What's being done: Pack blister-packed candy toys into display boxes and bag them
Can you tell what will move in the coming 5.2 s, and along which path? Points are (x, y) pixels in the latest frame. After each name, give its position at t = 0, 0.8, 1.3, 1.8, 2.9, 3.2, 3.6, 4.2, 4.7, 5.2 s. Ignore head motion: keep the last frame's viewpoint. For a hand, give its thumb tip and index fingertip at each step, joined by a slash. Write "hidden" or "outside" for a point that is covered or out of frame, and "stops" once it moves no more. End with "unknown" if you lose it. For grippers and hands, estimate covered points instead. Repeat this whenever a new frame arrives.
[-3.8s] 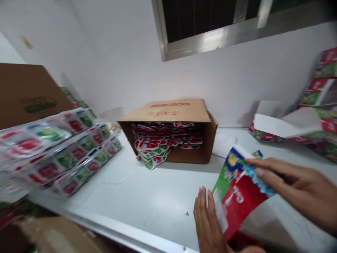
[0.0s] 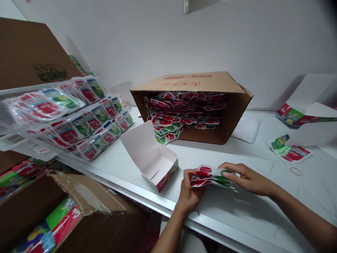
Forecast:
bunch of red and green candy packets: (212, 179) (210, 186) (211, 184) (212, 183) (212, 185) (212, 181) (213, 189) stops
left hand: (206, 186)/(199, 172) (206, 193)/(207, 190) (205, 193)/(206, 190) (209, 190)/(208, 187) (208, 191)/(207, 185) (208, 189)/(195, 167) (209, 194)/(206, 184) (208, 192)/(200, 175) (208, 195)/(206, 184) (207, 193)/(201, 177)
right hand: (224, 176)/(218, 176) (169, 120)/(165, 116) (209, 144)/(205, 141) (220, 144)/(218, 146) (220, 153)/(213, 149) (226, 173)/(215, 181) (211, 142)/(207, 138) (227, 180)/(217, 185) (209, 143)/(207, 146) (216, 174)/(218, 181)

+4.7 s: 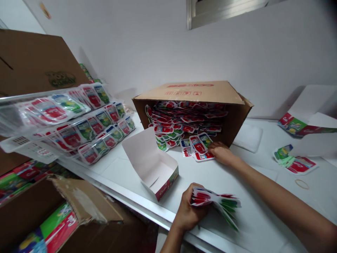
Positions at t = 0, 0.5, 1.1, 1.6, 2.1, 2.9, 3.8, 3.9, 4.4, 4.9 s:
bunch of red and green candy packets: (215, 202) (214, 199) (214, 200) (215, 198) (214, 195) (215, 199) (217, 199) (217, 198) (218, 199) (216, 194)
left hand: (210, 206)/(207, 194) (209, 204)/(202, 187) (209, 206)/(205, 192) (211, 206)/(206, 187) (209, 202)/(205, 189) (210, 208)/(208, 192) (212, 208)/(208, 192) (212, 209)/(209, 194) (212, 211)/(208, 188) (209, 202)/(206, 189)
right hand: (211, 151)/(208, 154) (218, 184)/(219, 192) (216, 157)/(213, 158) (206, 157)/(198, 151) (222, 172)/(214, 170) (201, 155)/(194, 149) (223, 188)/(210, 182) (224, 190)/(209, 184) (221, 176)/(211, 176) (192, 133)/(189, 131)

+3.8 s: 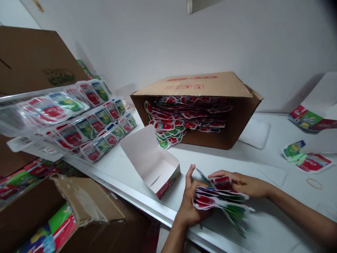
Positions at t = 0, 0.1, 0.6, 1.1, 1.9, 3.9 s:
left hand: (214, 208)/(210, 192) (214, 209)/(212, 195) (214, 211)/(210, 188) (211, 203)/(208, 188) (214, 210)/(209, 188) (215, 216)/(209, 192)
right hand: (226, 188)/(212, 181) (228, 190)/(211, 183) (225, 175)/(214, 174) (193, 129)/(191, 127) (232, 175)/(210, 167) (205, 174)/(207, 180)

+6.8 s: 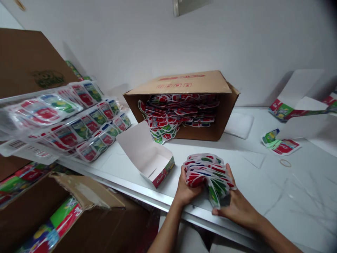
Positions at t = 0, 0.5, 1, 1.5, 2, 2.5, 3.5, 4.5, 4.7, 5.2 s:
open candy display box with white interior: (154, 164) (154, 164) (154, 164) (154, 164) (154, 164) (145, 166) (168, 180) (189, 184) (193, 184) (192, 184)
bunch of red and green candy packets: (209, 176) (209, 176) (207, 176) (186, 161) (146, 157) (143, 161) (166, 170) (187, 178) (191, 178) (192, 178)
left hand: (204, 187)/(193, 165) (208, 203)/(198, 168) (205, 196)/(196, 166) (185, 166)/(180, 158) (148, 155)/(144, 157) (146, 171)/(139, 163) (145, 184)/(153, 175) (170, 173)/(162, 162) (185, 172)/(191, 163) (194, 184)/(200, 171)
right hand: (214, 209)/(228, 165) (220, 195)/(218, 157) (215, 197)/(207, 171) (192, 161)/(190, 149) (149, 157)/(154, 147) (149, 166)/(150, 149) (167, 190)/(154, 179) (197, 166)/(194, 158) (199, 166)/(193, 166) (201, 167)/(196, 164)

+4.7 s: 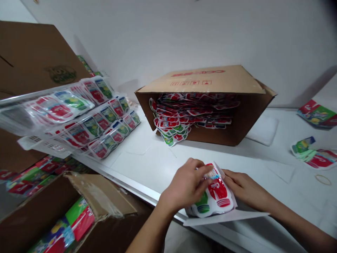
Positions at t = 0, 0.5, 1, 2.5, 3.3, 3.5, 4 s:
open candy display box with white interior: (213, 197) (210, 195) (207, 195) (208, 194) (206, 196) (207, 196) (208, 195)
bunch of red and green candy packets: (212, 191) (212, 190) (207, 192) (206, 191) (204, 193) (205, 193) (206, 191)
left hand: (207, 184)/(213, 174) (216, 198)/(221, 183) (219, 168)/(216, 169) (181, 183)/(180, 178) (190, 184)/(191, 189) (192, 185)/(193, 188) (189, 221)/(198, 193)
right hand: (221, 177)/(211, 174) (224, 179)/(215, 172) (221, 182)/(216, 175) (222, 197)/(198, 195) (225, 200)/(196, 195) (218, 194)/(204, 180) (245, 222)/(220, 189)

